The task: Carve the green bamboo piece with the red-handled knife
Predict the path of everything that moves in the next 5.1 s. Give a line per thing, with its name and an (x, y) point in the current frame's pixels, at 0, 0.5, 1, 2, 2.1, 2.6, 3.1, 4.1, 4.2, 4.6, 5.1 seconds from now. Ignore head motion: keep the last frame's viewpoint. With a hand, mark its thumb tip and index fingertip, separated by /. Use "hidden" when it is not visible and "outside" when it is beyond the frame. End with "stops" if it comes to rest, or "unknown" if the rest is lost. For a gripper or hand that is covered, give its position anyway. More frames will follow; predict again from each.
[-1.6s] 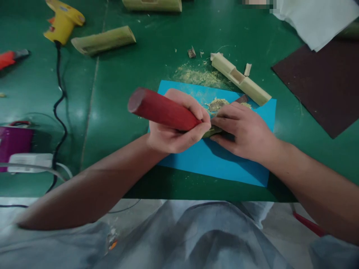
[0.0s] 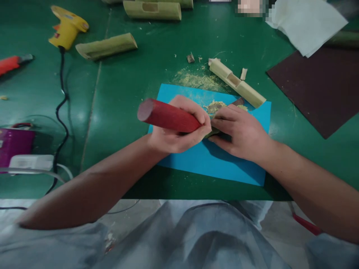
red-handled carving knife: (176, 120) (178, 119) (169, 119) (173, 104) (174, 101) (177, 101) (184, 97) (170, 94) (160, 89) (150, 86) (141, 83)
green bamboo piece: (212, 133) (213, 133) (206, 132) (206, 133) (206, 133) (205, 134) (203, 135) (203, 132) (202, 132) (200, 132) (196, 124)
left hand: (212, 130)/(205, 126) (211, 130)/(206, 126) (208, 135)/(188, 133) (199, 119)/(201, 114) (199, 113)/(201, 109) (207, 116)/(204, 110) (204, 103)/(202, 109) (180, 93)/(197, 105) (162, 84)/(192, 102) (136, 71)/(180, 97) (138, 60)/(174, 96)
right hand: (210, 135)/(209, 133) (210, 134)/(210, 133) (210, 135)/(208, 133) (212, 136)/(210, 130) (212, 136)/(211, 129) (212, 136)/(209, 130) (212, 136)/(208, 130) (212, 134)/(208, 128) (211, 134)/(207, 128) (207, 132)/(205, 134) (204, 127)/(200, 126)

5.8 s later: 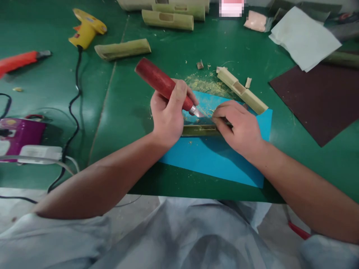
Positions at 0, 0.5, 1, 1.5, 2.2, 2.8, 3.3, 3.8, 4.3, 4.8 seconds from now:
red-handled carving knife: (168, 87) (172, 94) (181, 100) (184, 109) (176, 110) (181, 96) (178, 96) (168, 118) (172, 125) (177, 128)
left hand: (175, 75)/(190, 97) (189, 93)/(195, 105) (201, 104)/(201, 110) (209, 123)/(208, 118) (202, 119)/(205, 119) (208, 105)/(203, 110) (196, 103)/(196, 103) (181, 112)/(179, 118) (182, 117)/(180, 122) (186, 121)/(183, 124)
right hand: (215, 117)/(210, 122) (216, 133)/(215, 127) (216, 135)/(216, 129) stops

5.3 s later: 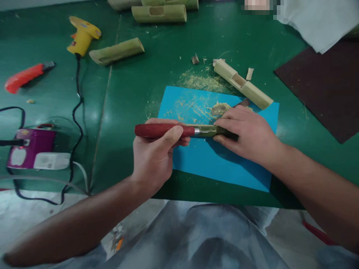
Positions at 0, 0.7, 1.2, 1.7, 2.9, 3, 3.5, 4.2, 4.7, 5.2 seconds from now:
red-handled carving knife: (171, 132) (175, 151) (175, 136) (176, 136) (166, 114) (165, 114) (167, 117) (157, 118) (157, 99) (168, 86)
green bamboo piece: (209, 132) (208, 130) (208, 130) (209, 131) (203, 130) (203, 130) (206, 132) (208, 129) (206, 130) (208, 140)
left hand: (183, 124)/(177, 125) (198, 156)/(188, 141) (191, 135)/(183, 130) (195, 141)/(189, 129) (175, 112)/(177, 108) (175, 112)/(177, 109) (177, 113)/(181, 111) (178, 116)/(170, 107) (166, 91)/(168, 87) (185, 66)/(191, 80)
right hand: (215, 135)/(215, 132) (214, 135)/(216, 132) (215, 134)/(215, 132) (215, 135)/(215, 133) (210, 129)/(207, 134) (209, 128)/(207, 134) (213, 124)/(211, 132) (219, 126)/(216, 118) (220, 133)/(219, 122) (216, 145)/(217, 135)

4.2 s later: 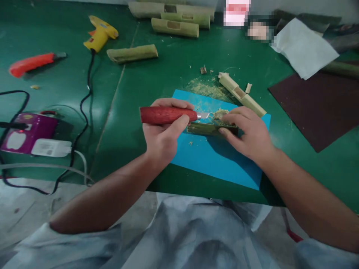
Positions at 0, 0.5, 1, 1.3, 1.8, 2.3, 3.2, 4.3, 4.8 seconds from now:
red-handled carving knife: (173, 116) (173, 100) (185, 91) (186, 70) (157, 59) (176, 88) (191, 116) (194, 119) (194, 97)
green bamboo piece: (211, 130) (210, 131) (209, 141) (209, 140) (209, 140) (210, 135) (214, 134) (213, 135) (209, 134)
left hand: (190, 116)/(185, 108) (183, 95)/(183, 91) (203, 78)/(203, 88) (196, 41)/(203, 87) (181, 34)/(191, 72) (204, 82)/(207, 91) (215, 112)/(208, 121) (217, 117)/(211, 123) (212, 109)/(208, 116)
right hand: (221, 129)/(218, 121) (222, 134)/(221, 125) (216, 146)/(217, 137) (215, 147)/(218, 139) (214, 148)/(217, 138) (215, 143)/(221, 136) (213, 140)/(222, 137) (209, 136)/(213, 136) (208, 138)/(213, 137)

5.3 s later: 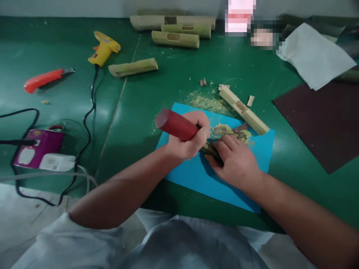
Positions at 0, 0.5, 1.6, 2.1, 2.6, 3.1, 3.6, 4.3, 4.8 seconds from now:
red-handled carving knife: (182, 128) (178, 130) (182, 129) (189, 128) outside outside (147, 111) (176, 130) (172, 137)
green bamboo piece: (209, 149) (209, 150) (207, 148) (210, 150) (203, 143) (201, 142) (203, 142) (207, 145) (207, 145)
left hand: (210, 128)/(206, 138) (208, 126)/(203, 134) (207, 125)/(205, 134) (212, 127)/(206, 135) outside (47, 29)/(76, 68) (174, 103)/(174, 119) (201, 128)/(198, 135) (199, 135)/(198, 142)
right hand: (207, 152)/(213, 153) (206, 152)/(213, 153) (207, 151)/(213, 152) (206, 150)/(213, 151) (207, 151)/(213, 148) (207, 151)/(212, 147) (209, 151)/(214, 144) (209, 150)/(216, 146) (209, 152)/(213, 148)

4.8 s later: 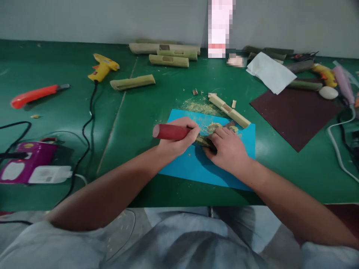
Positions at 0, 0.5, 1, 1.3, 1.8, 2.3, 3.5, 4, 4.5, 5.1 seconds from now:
red-handled carving knife: (177, 133) (176, 130) (178, 134) (183, 133) (181, 122) (181, 121) (171, 118) (179, 122) (178, 123) (171, 119)
left hand: (199, 129)/(199, 135) (197, 127)/(196, 134) (199, 130)/(198, 137) (202, 126)/(198, 136) (197, 119)/(194, 128) (200, 120)/(195, 130) (192, 122)/(190, 133) (198, 120)/(195, 131) (197, 123)/(195, 131) (193, 118)/(188, 132)
right hand: (207, 147)/(210, 144) (206, 148)/(210, 144) (203, 148)/(207, 144) (199, 146)/(205, 145) stops

